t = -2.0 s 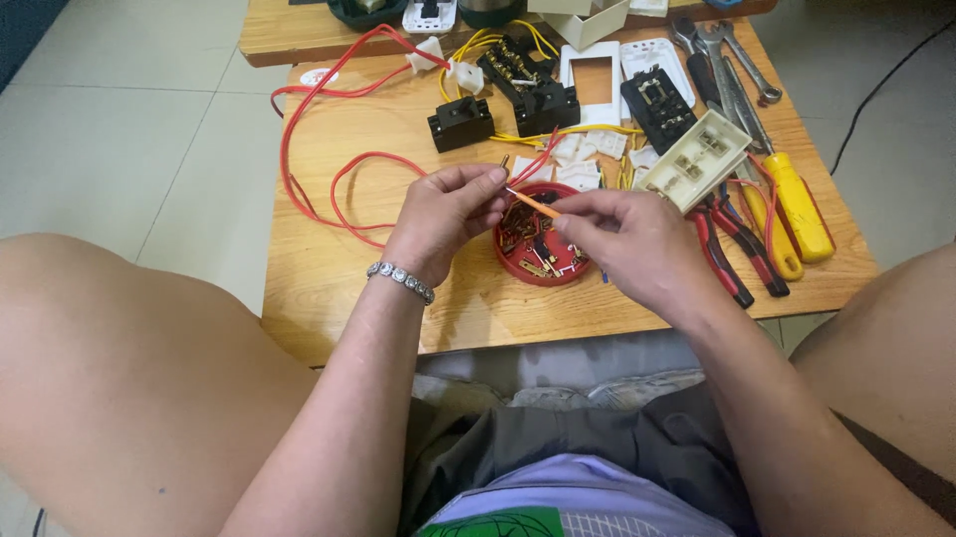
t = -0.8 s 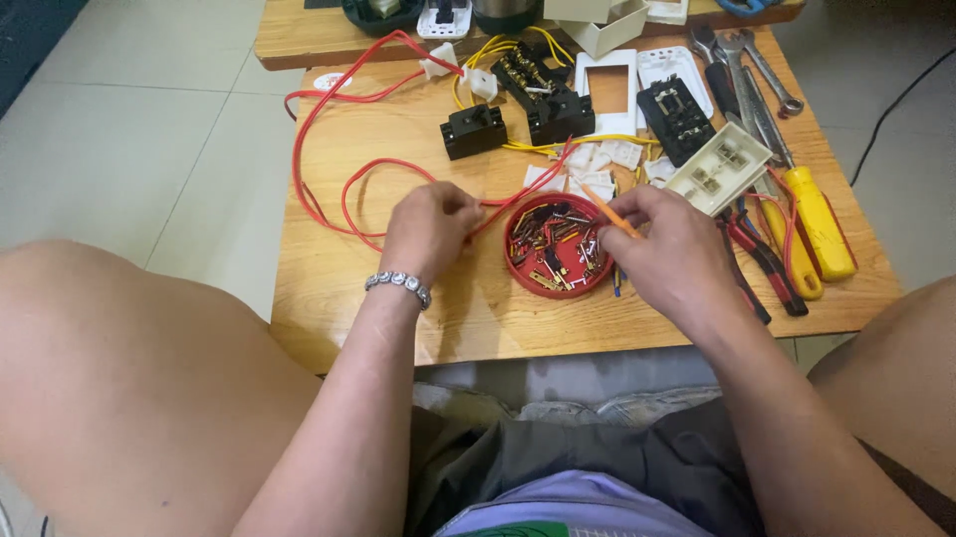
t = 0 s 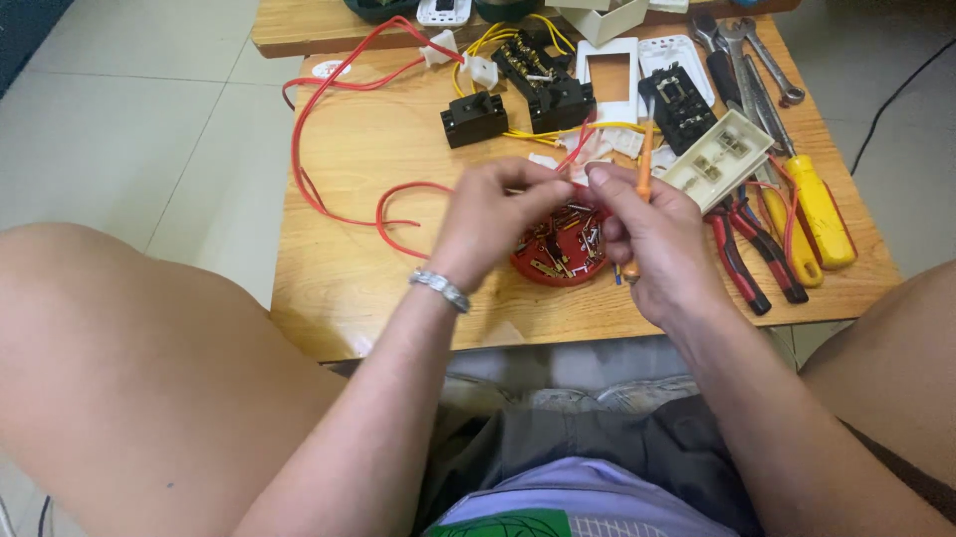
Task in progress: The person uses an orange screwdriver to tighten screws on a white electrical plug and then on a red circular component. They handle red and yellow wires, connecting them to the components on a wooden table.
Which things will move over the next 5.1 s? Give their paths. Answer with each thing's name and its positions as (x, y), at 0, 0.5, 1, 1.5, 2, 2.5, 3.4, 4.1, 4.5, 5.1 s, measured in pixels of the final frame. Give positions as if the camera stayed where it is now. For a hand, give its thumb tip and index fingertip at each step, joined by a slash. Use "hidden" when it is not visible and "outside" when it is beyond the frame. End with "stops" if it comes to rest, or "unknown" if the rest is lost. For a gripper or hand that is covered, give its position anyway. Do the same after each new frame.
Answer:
orange screwdriver: (644, 176) (639, 179) (608, 189) (605, 188) (603, 189) (602, 191) (598, 191) (601, 189) (608, 187) (612, 187)
short red twin wire: (403, 249) (504, 302) (510, 330) (513, 335) (514, 335) (513, 335) (513, 336) (515, 336) stops
brass plug pin: hidden hidden (522, 153) (526, 154) (515, 160) (501, 152) (526, 161) (527, 159) (529, 163) (521, 159)
left hand: (575, 191)/(564, 184) (542, 162)/(539, 160) (526, 156)/(537, 153) (527, 158)/(541, 154) (514, 163)/(528, 165) (502, 156)/(516, 156) (524, 161)/(543, 161) (528, 159)/(545, 157) (524, 156)/(539, 166) (541, 168)/(533, 164)
right hand: (592, 174)/(591, 171) (584, 184)/(595, 185) (554, 204)/(562, 206) (557, 207)/(560, 212) (557, 209)/(558, 215) (558, 211)/(557, 215) (557, 211)/(556, 219) (559, 212)/(558, 217) (552, 213)/(558, 212) (552, 214)/(558, 206)

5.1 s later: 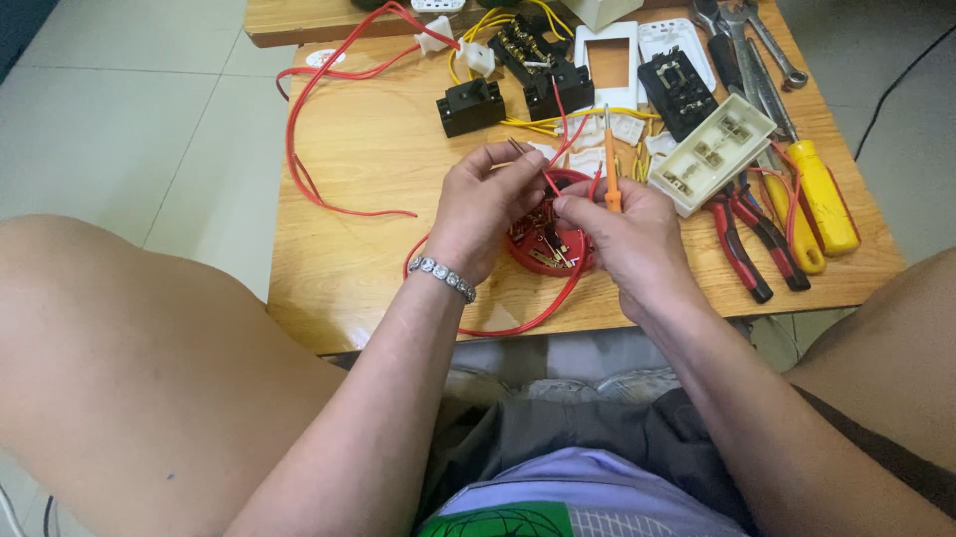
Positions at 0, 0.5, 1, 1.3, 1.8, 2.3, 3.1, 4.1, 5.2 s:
orange screwdriver: (611, 175) (588, 183) (589, 183) (585, 187) (585, 184) (575, 191) (575, 192) (565, 198) (597, 179)
right hand: (550, 203)/(556, 195) (556, 218)/(555, 206) (548, 201)/(546, 205) (554, 214)/(553, 209) (559, 205)/(563, 202) (552, 208)/(559, 209) (558, 206)/(564, 211) (546, 213)/(557, 217) (568, 200)/(569, 215)

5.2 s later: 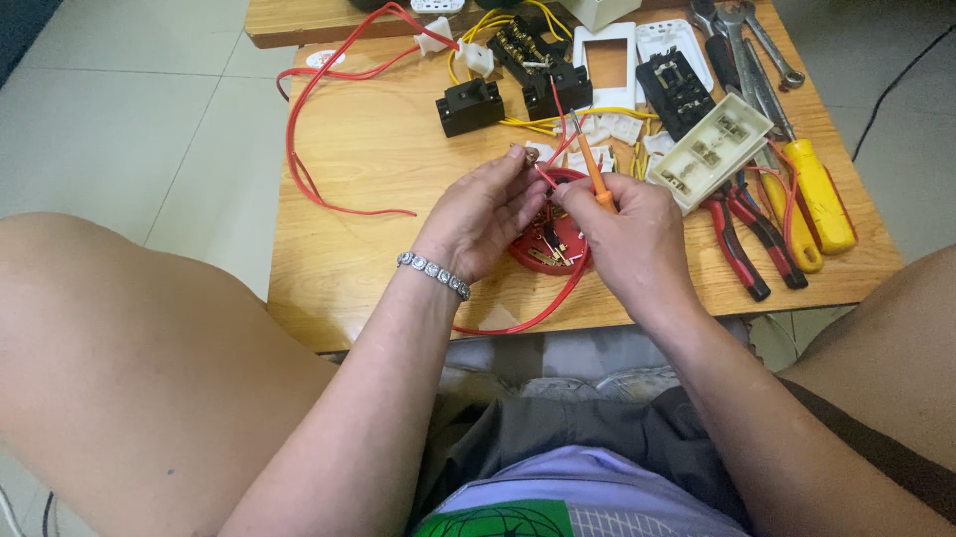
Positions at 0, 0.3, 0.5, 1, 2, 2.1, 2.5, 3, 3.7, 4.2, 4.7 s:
orange screwdriver: (596, 176) (597, 175) (604, 170) (602, 172) (585, 183) (581, 186) (578, 185) (589, 182) (588, 180) (582, 188) (557, 197)
left hand: (522, 147)/(533, 159) (520, 146)/(525, 150) (527, 155)/(540, 140) (549, 154)/(553, 148) (542, 172)/(540, 178) (538, 174)/(537, 180) (542, 174)/(539, 181) (537, 170)/(535, 175) (544, 153)/(543, 155) (547, 172)/(540, 189) (531, 185)/(520, 202)
right hand: (567, 198)/(568, 213) (570, 194)/(570, 216) (574, 189)/(571, 211) (567, 183)/(565, 211) (566, 197)/(578, 195) (566, 202)/(581, 203) (564, 198)/(581, 201) (551, 203)/(555, 208) (558, 200)/(559, 210) (551, 204)/(563, 206) (545, 212)/(565, 216)

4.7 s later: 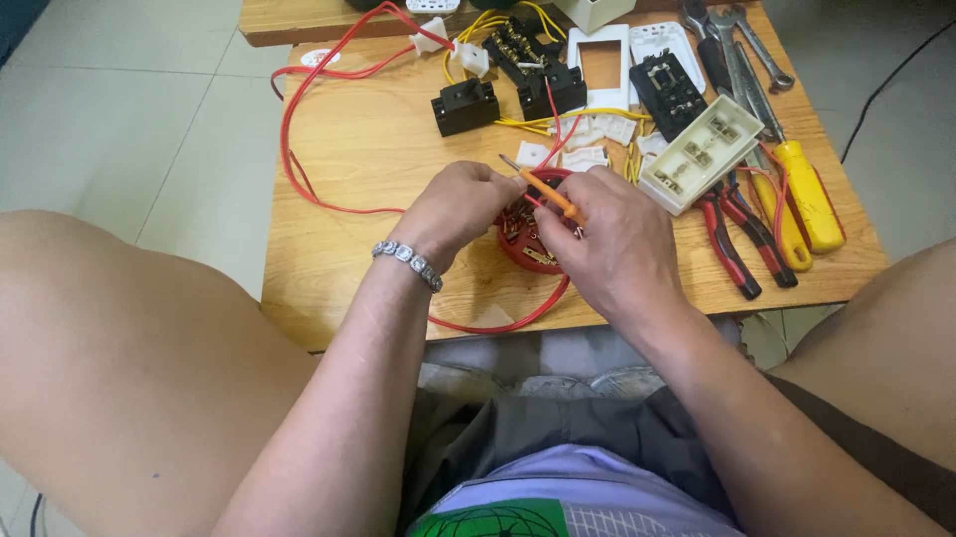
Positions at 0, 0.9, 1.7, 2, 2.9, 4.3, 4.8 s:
orange screwdriver: (553, 195) (587, 171) (576, 185) (561, 187) (603, 169) stops
left hand: (527, 184)/(515, 201) (540, 167)/(540, 160) (528, 180)/(529, 189) (532, 176)/(530, 188) (524, 141)/(530, 143) (529, 152)/(531, 144) (541, 152)/(540, 151)
right hand: (541, 210)/(560, 214) (562, 188)/(560, 205) (550, 196)/(567, 200) (552, 201)/(567, 202) (555, 189)/(559, 187) (555, 191)/(554, 198) (553, 190)/(554, 195)

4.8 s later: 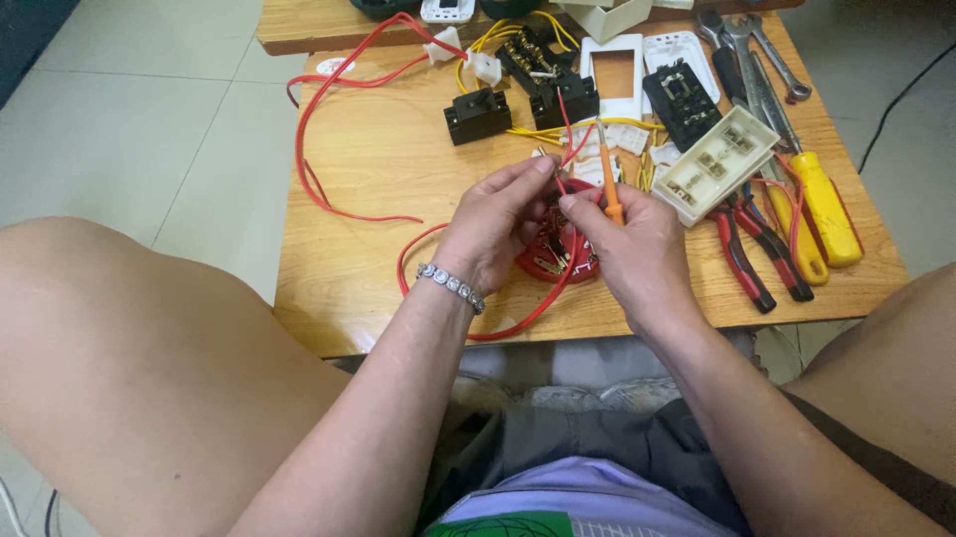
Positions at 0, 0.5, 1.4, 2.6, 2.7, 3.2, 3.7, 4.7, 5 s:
orange screwdriver: (609, 183) (614, 183) (589, 206) (579, 212) (601, 220) (595, 221) (577, 214) stops
short red twin wire: (511, 331) (503, 325) (475, 312) (470, 312) stops
brass plug pin: (547, 160) (551, 152) (533, 168) (540, 180) stops
left hand: (552, 163)/(551, 162) (554, 163)/(555, 161) (533, 178)/(531, 174) (538, 192)/(539, 189) stops
right hand: (563, 203)/(564, 208) (567, 195)/(569, 198) (605, 217)/(588, 194) (598, 221)/(599, 221) (596, 249)/(606, 220) (588, 246)/(604, 219) (598, 223)/(601, 221) (588, 228)/(582, 219) (598, 225)/(585, 219)

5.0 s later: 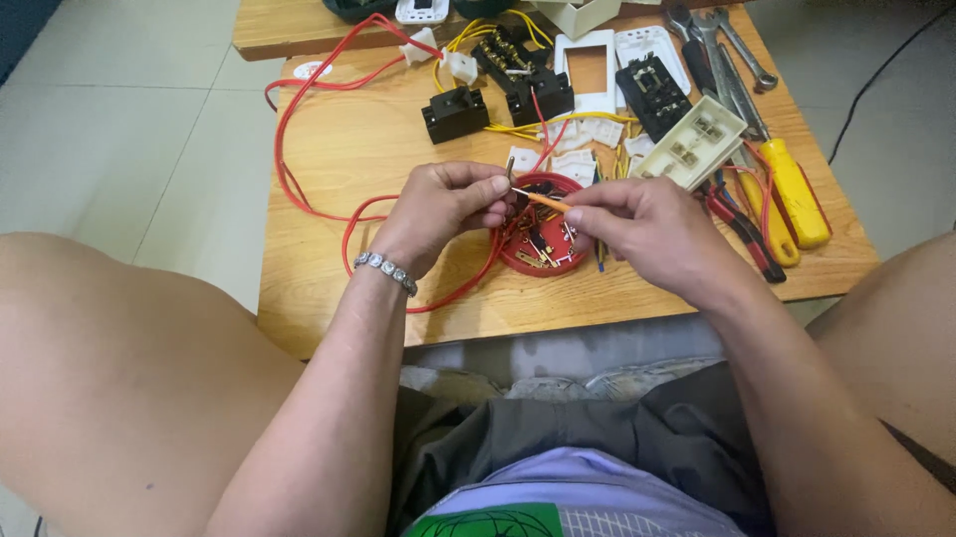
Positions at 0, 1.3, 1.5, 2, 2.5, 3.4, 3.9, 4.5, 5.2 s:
orange screwdriver: (556, 204) (555, 204) (558, 202) (561, 199) (593, 176) (654, 151) (639, 159) (639, 155) (602, 167)
short red twin wire: (448, 301) (456, 296) (456, 296) (465, 296) (476, 298) (498, 309) (512, 313) (514, 313) (500, 323)
brass plug pin: (511, 170) (516, 171) (519, 171) (522, 167) (480, 121) hidden hidden (547, 176) hidden
left hand: (508, 184)/(511, 179) (515, 183)/(518, 182) (521, 187)/(522, 185) (525, 178)/(526, 178) (490, 134)/(501, 131) (516, 197)/(514, 185) (545, 240)/(554, 230) (551, 235)/(545, 225) (551, 170)/(532, 171)
right hand: (572, 215)/(559, 210) (578, 215)/(567, 209) (579, 211)/(568, 207) (580, 207)/(563, 221) (532, 191)/(533, 193) (604, 155)/(601, 153) (596, 170)/(595, 164) (595, 176)/(594, 159) (552, 195)/(554, 190)

